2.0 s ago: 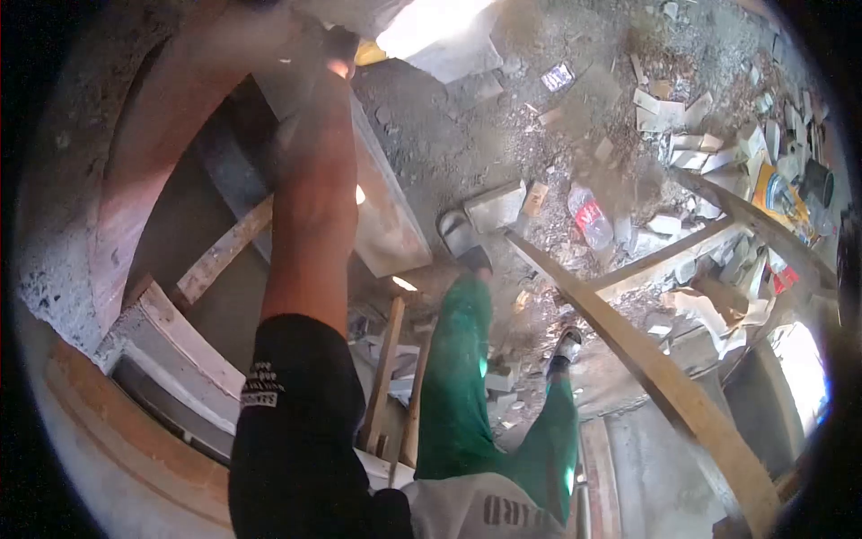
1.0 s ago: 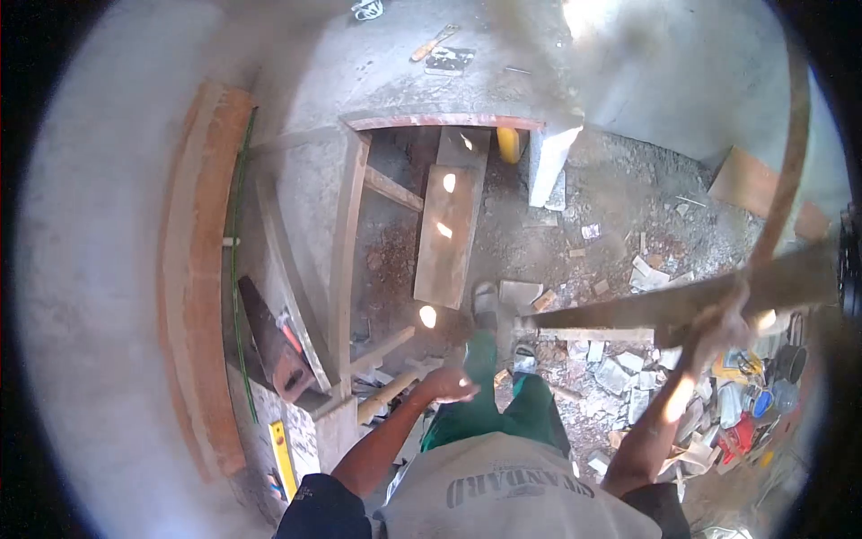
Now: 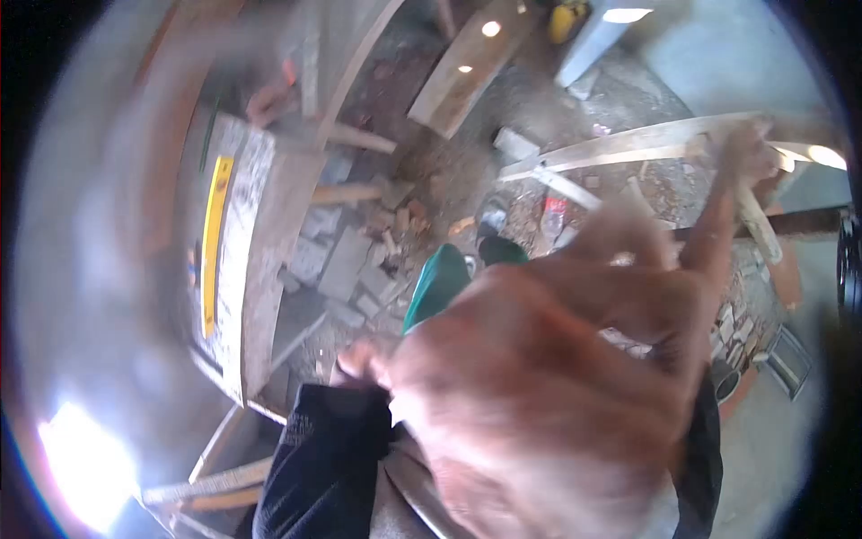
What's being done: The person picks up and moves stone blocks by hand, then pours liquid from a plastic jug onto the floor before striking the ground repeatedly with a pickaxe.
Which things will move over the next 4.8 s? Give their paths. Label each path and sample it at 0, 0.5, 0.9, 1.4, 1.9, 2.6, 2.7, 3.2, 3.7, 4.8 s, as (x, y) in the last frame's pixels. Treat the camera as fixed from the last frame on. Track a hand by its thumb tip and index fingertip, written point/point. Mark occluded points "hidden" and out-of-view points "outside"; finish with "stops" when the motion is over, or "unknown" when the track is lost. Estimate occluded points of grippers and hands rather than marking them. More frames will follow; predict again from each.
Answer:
right hand: (745, 111)/(770, 129) (543, 347)/(558, 349) (480, 444)/(482, 444) (410, 465)/(415, 469) (407, 453)/(405, 450) (389, 457)/(387, 452) (389, 466)/(388, 462) (393, 480)/(392, 477) (407, 491)/(401, 486) (449, 527)/(450, 524)

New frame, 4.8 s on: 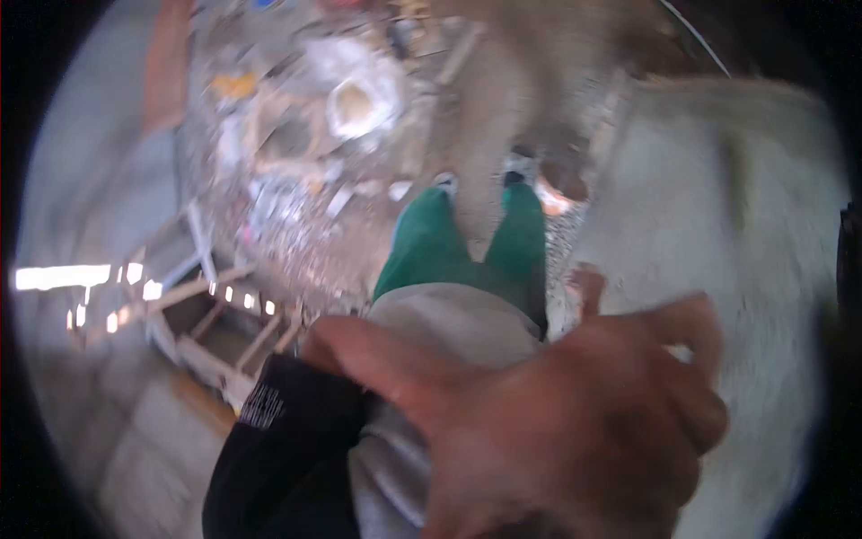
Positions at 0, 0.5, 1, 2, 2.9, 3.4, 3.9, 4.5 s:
wide flat wooden plank: (419, 131) (419, 131) (419, 131) (419, 131) (448, 115) (450, 174) (349, 231) hidden
long wooden stick: (606, 124) (606, 124) (606, 124) (606, 124) (616, 140) (520, 167) (390, 223) (282, 191)
orange plastic container: (559, 189) (559, 189) (559, 189) (542, 181) stops
left hand: outside/(565, 493) (476, 238)/(480, 222) (361, 267)/(365, 260) (417, 194)/(417, 193) (451, 142)/(441, 144) (453, 180)/(455, 186) (368, 234)/(359, 230) (340, 267)/(341, 265)
right hand: (579, 270)/(575, 267) (571, 237)/(571, 241) (496, 212)/(499, 211) (537, 164)/(540, 165) (612, 150)/(617, 150) (521, 177)/(525, 178) (362, 243)/(367, 234) (343, 223)/(345, 220)

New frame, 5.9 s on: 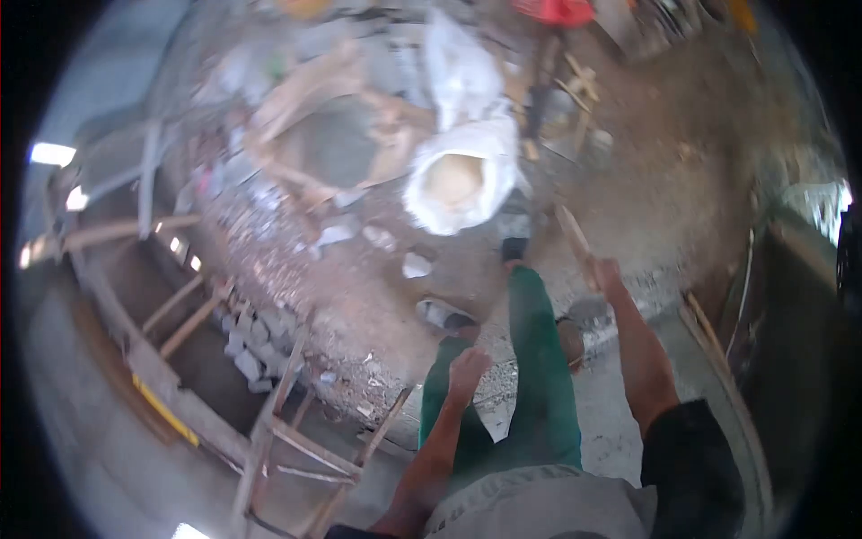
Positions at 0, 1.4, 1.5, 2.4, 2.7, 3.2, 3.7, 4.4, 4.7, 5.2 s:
wooden-handled hoe (pickaxe): outside outside outside outside outside outside (572, 53) (637, 115) (562, 182) (433, 293)
left hand: (479, 354)/(485, 353) (327, 419)/(335, 423) (329, 424)/(337, 428) (421, 434)/(429, 431) (436, 440)/(445, 440) (586, 479)/(582, 469) (592, 467)/(595, 460) (560, 454)/(563, 442) (565, 469)/(569, 462) (516, 536)/(518, 528)
right hand: (586, 266)/(588, 267) (584, 475)/(586, 477) (579, 474)/(580, 476) (742, 310)/(739, 307) (719, 124)/(720, 112) outside (632, 60)/(642, 68) (728, 260)/(735, 259) (594, 381)/(605, 365) (457, 415)/(455, 395)

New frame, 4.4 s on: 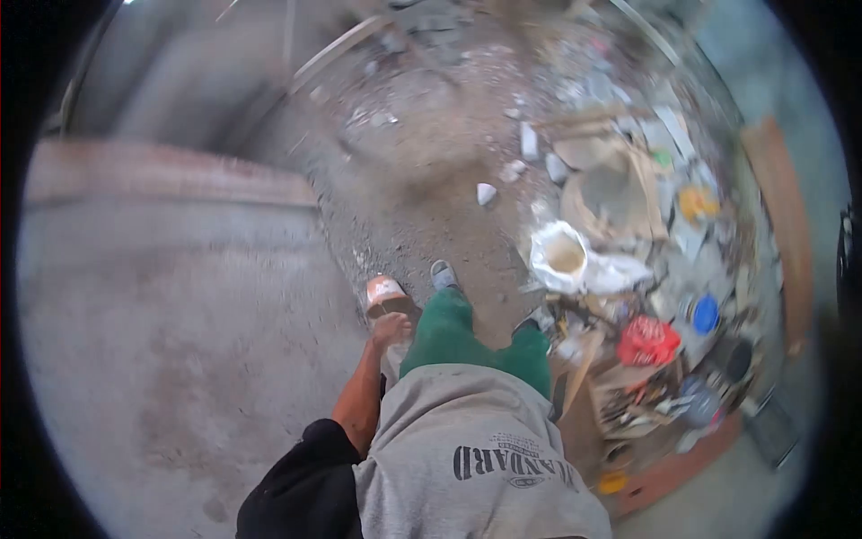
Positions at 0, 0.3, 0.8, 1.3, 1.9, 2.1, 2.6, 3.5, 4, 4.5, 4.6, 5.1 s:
wooden-handled hoe (pickaxe): (579, 371) (549, 316) (483, 212) (416, 122) (286, 117) (264, 108) (263, 80) (273, 73) (279, 105) (296, 97) (305, 74) (298, 108)
left hand: (401, 318)/(406, 318) (340, 319)/(346, 322) (241, 275)/(247, 276) (269, 232)/(277, 234) (252, 222)/(262, 228) (231, 209)/(241, 215) (240, 192)/(247, 195) (194, 140)/(198, 141) (240, 83)/(245, 93) (258, 105)/(256, 110) (261, 91)/(260, 97) (256, 116)/(254, 120)
right hand: (558, 406)/(555, 411) (521, 338)/(524, 343) (479, 246)/(492, 247) (393, 95)/(404, 94) (245, 98)/(251, 95) (224, 100)/(226, 99) (220, 81)/(219, 82) (229, 68)/(228, 69) (253, 96)/(255, 100) (268, 77)/(268, 79) (269, 60)/(269, 62) (270, 93)/(271, 95)

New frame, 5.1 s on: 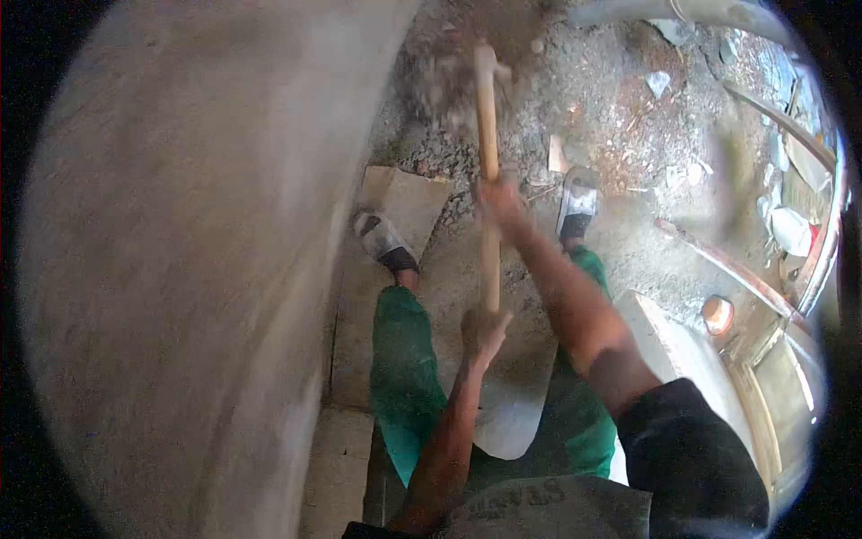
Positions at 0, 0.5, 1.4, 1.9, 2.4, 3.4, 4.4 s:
wooden-handled hoe (pickaxe): (490, 168) (466, 136) (525, 42) (537, 58) (532, 52) (532, 100) (543, 79)
left hand: (506, 316)/(498, 323) (470, 268)/(459, 277) (493, 151)/(480, 149) (499, 181)/(489, 177) (480, 150)/(471, 153) (522, 231)/(511, 239) (541, 151)/(535, 161)
right hand: (475, 185)/(479, 193) (454, 124)/(461, 139) (498, 26)/(509, 34) (507, 66)/(512, 76) (497, 53)/(502, 59) (511, 127)/(519, 129) (529, 49)/(531, 58)

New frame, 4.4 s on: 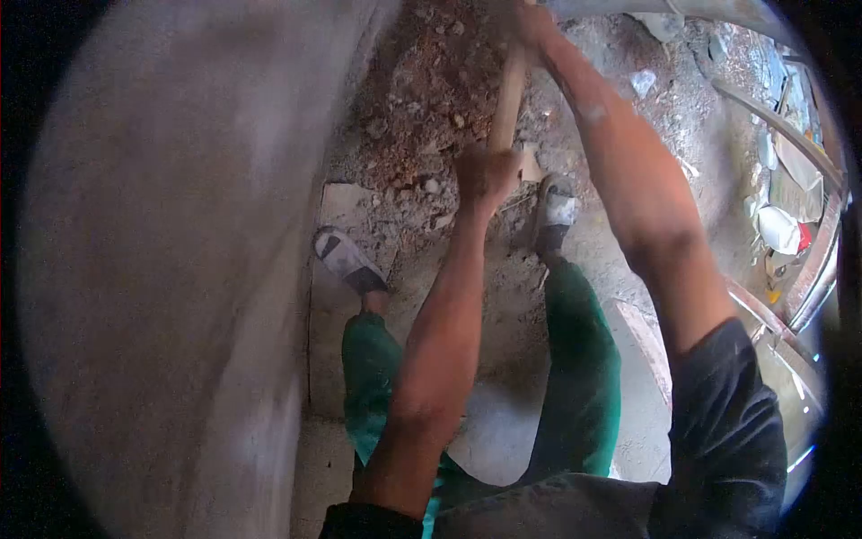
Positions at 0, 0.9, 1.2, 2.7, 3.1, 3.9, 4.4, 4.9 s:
wooden-handled hoe (pickaxe): (513, 74) (516, 135) (480, 238) (500, 229) (608, 180) (590, 183) (587, 125) (598, 198)
left hand: (508, 172)/(500, 183) (533, 285)/(528, 300) (498, 391)/(493, 399) (528, 360)/(517, 366) (572, 323)/(557, 324) (552, 328)/(530, 331) (536, 214)/(514, 208) (558, 340)/(544, 339)
right hand: (495, 34)/(496, 45) (495, 127)/(499, 139) (471, 260)/(477, 257) (483, 231)/(485, 237) (588, 190)/(581, 200) (570, 190)/(565, 188) (584, 91)/(571, 95) (588, 208)/(585, 215)

